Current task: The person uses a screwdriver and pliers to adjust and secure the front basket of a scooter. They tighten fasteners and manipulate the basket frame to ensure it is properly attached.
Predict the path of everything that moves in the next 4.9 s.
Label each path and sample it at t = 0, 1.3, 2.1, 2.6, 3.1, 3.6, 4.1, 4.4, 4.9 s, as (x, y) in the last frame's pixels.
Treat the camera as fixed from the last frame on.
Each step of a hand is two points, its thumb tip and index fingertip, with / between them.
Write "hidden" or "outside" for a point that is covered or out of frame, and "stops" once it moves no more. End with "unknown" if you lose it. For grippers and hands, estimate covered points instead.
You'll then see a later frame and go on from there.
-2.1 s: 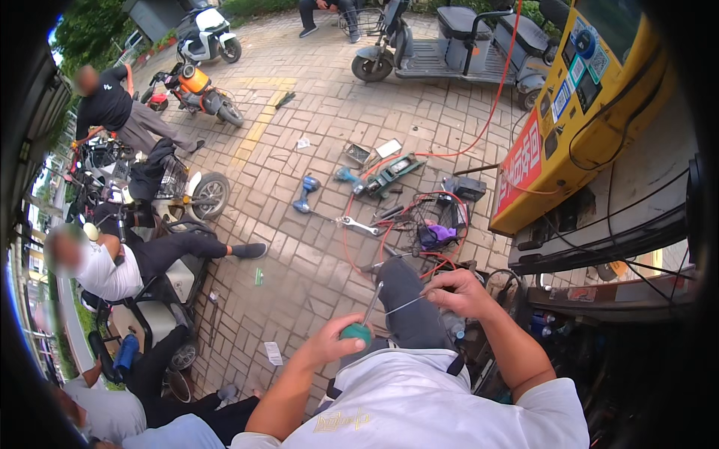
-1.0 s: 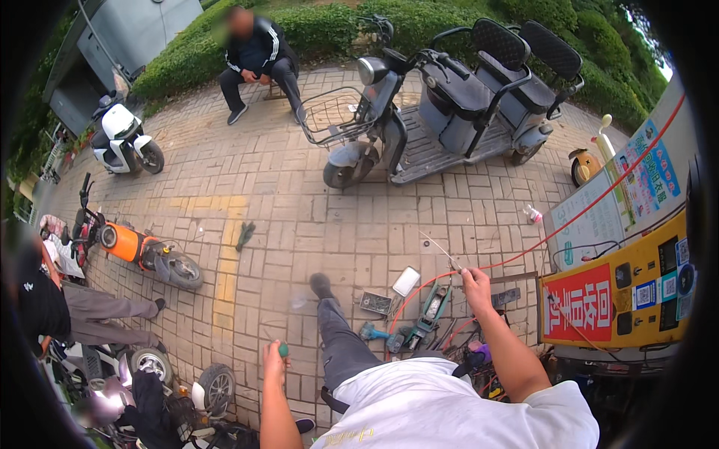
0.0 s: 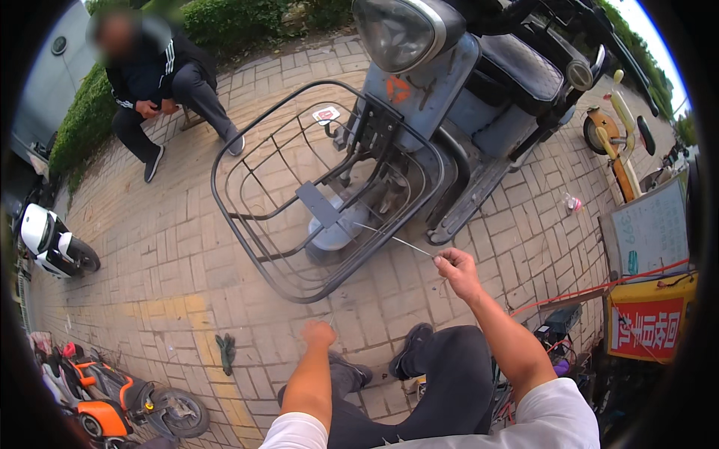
long metal wire: (399, 240) (368, 231) (364, 212) (365, 233) (365, 248) (349, 194) (346, 196) (338, 207) hidden
left hand: (334, 334)/(323, 328) (338, 195)/(345, 191) (359, 194)/(356, 184) (360, 205)/(353, 197) (356, 190)/(353, 193) (348, 195)/(349, 198) (347, 197)/(347, 205) (335, 197)/(338, 196) (302, 183)/(311, 173)
right hand: (436, 259)/(434, 260) (378, 252)/(368, 241) (380, 234)/(368, 230) (355, 206)/(348, 216) (346, 192)/(339, 201) (352, 195)/(345, 195) (345, 191)/(341, 193) (337, 195)/(329, 196) (470, 248)/(468, 237)

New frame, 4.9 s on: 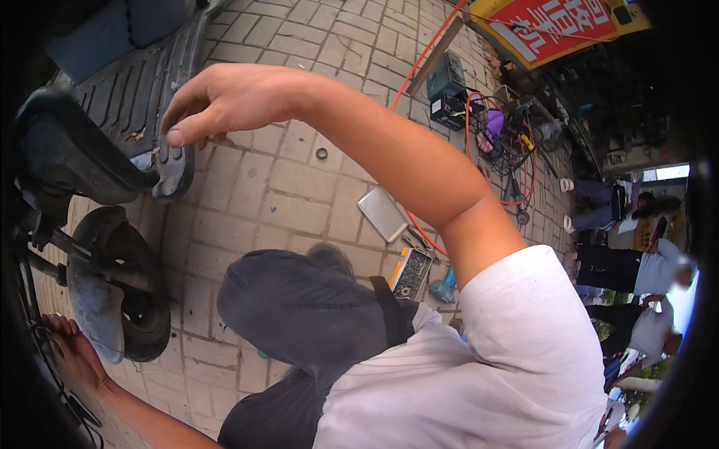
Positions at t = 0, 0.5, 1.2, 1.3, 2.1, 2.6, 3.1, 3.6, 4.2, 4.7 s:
metal pliers: hidden (415, 239) (412, 144) (383, 100) (100, 288) (72, 274) (71, 270) (86, 277) (112, 272) (93, 276)
right hand: (180, 152)/(184, 138) (416, 246)/(425, 236) (438, 135)/(439, 146) (431, 110)/(421, 124) (138, 279)/(123, 269) (97, 267)/(85, 257) (95, 266)/(82, 255) (107, 290)/(109, 265) (145, 291)/(129, 277) (135, 287)/(103, 265)

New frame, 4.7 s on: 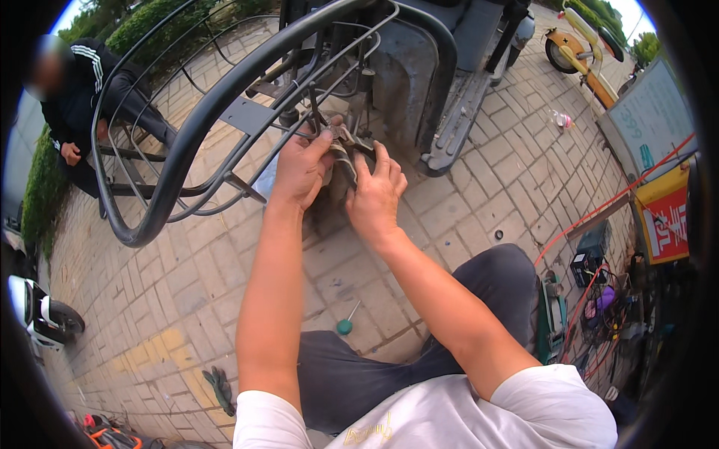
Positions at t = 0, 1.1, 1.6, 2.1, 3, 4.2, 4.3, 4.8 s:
metal pliers: (348, 149) (341, 148) (342, 150) (332, 154) (311, 136) (328, 180) (325, 176) (321, 175)
left hand: (328, 129)/(336, 120) (318, 126)/(323, 115) (304, 118)/(305, 109) (318, 135)/(316, 125) (340, 141)/(330, 158) (341, 139)/(346, 162) (336, 139)/(337, 159) (331, 140)/(337, 148)
right hand: (357, 190)/(358, 153) (347, 182)/(347, 155) (349, 183)/(351, 156) (341, 192)/(337, 184) (313, 197)/(330, 174) (351, 194)/(324, 212) (333, 209)/(325, 199) (336, 203)/(320, 221)

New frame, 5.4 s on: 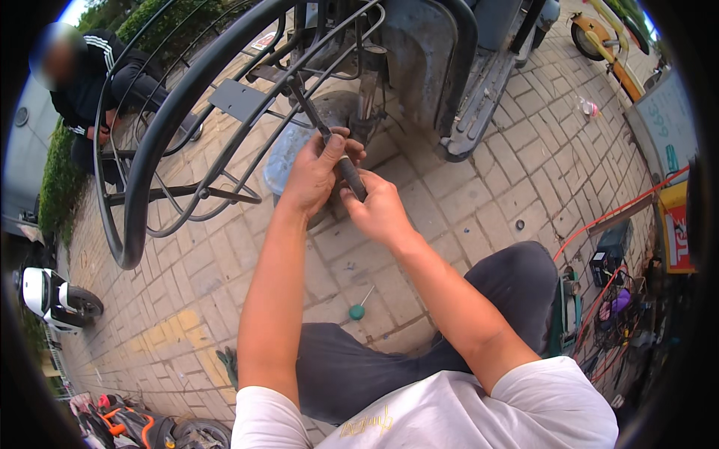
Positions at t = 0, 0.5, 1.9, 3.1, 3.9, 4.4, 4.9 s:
metal pliers: (333, 146) (335, 148) (335, 145) (322, 122) (339, 163) (342, 125) (339, 139)
left hand: (339, 134)/(347, 133) (331, 126)/(346, 124) (321, 134)/(346, 137) (347, 112)/(341, 134) (344, 121)/(354, 146) (364, 107)/(362, 128) (353, 115)/(354, 124)
right hand: (344, 192)/(347, 190) (338, 183)/(347, 182) (336, 187)/(339, 196) (333, 177)/(338, 167) (349, 178)/(347, 191) (380, 168)/(374, 150) (362, 170)/(345, 161)

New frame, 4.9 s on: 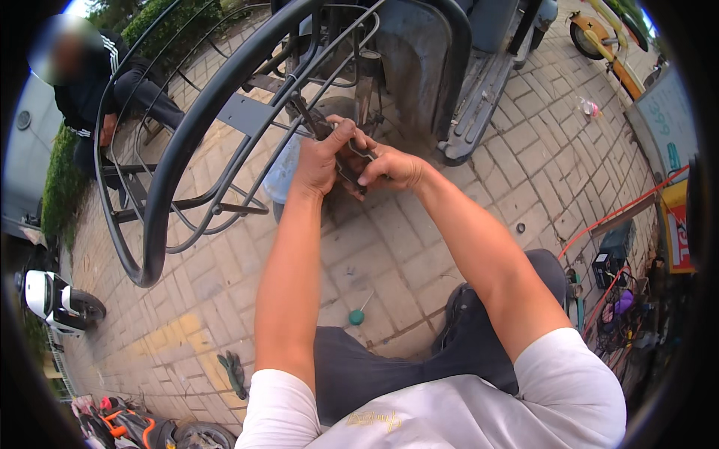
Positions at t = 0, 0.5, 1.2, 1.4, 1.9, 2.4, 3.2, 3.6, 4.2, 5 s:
metal pliers: (335, 144) (320, 125) (332, 120) (332, 130) (329, 128) (320, 120) (423, 227) (429, 272) stops
short bent metal wire: hidden hidden hidden hidden hidden hidden (261, 311) (281, 285) (334, 218) (341, 195)
left hand: (348, 119)/(349, 128) (342, 114)/(350, 136) (354, 117)/(346, 123) (352, 123)/(351, 123) (339, 114)/(345, 114) (345, 111)/(334, 119) (253, 293)/(252, 295) (287, 289)/(282, 283) (279, 221)/(280, 215) (311, 156)/(325, 168)
right hand: (359, 174)/(342, 165) (325, 175)/(355, 140) (347, 177)/(362, 135) (350, 177)/(367, 135) (346, 170)/(364, 129) (340, 171)/(340, 143) (452, 233)/(436, 219) (425, 248)/(415, 229) (308, 257)/(307, 243) (361, 200)/(355, 192)

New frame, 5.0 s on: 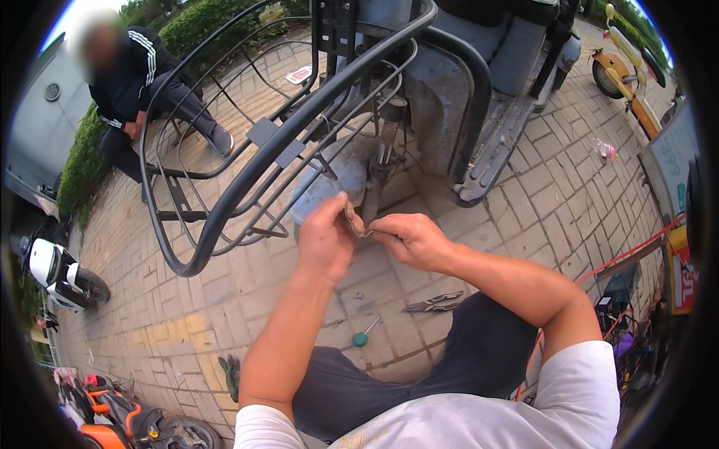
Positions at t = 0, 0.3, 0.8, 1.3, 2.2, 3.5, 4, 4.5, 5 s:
short bent metal wire: (359, 228) (360, 204) (367, 202) (355, 134) (353, 124) (353, 138) (349, 135) (365, 169) (372, 173)
left hand: (337, 192)/(348, 204) (351, 186)/(355, 184) (354, 166)/(364, 168) (322, 149)/(317, 137) (329, 125)/(325, 121) (345, 131)/(335, 124) (344, 123)/(336, 123) (341, 127)/(333, 123) (354, 135)/(343, 127)
right hand: (377, 235)/(372, 227) (371, 235)/(367, 230) (381, 219)/(378, 213) (392, 137)/(390, 132) (374, 125)/(366, 117) (372, 144)/(371, 142) (355, 139)/(356, 142) (379, 157)/(374, 161) (436, 306)/(436, 299)

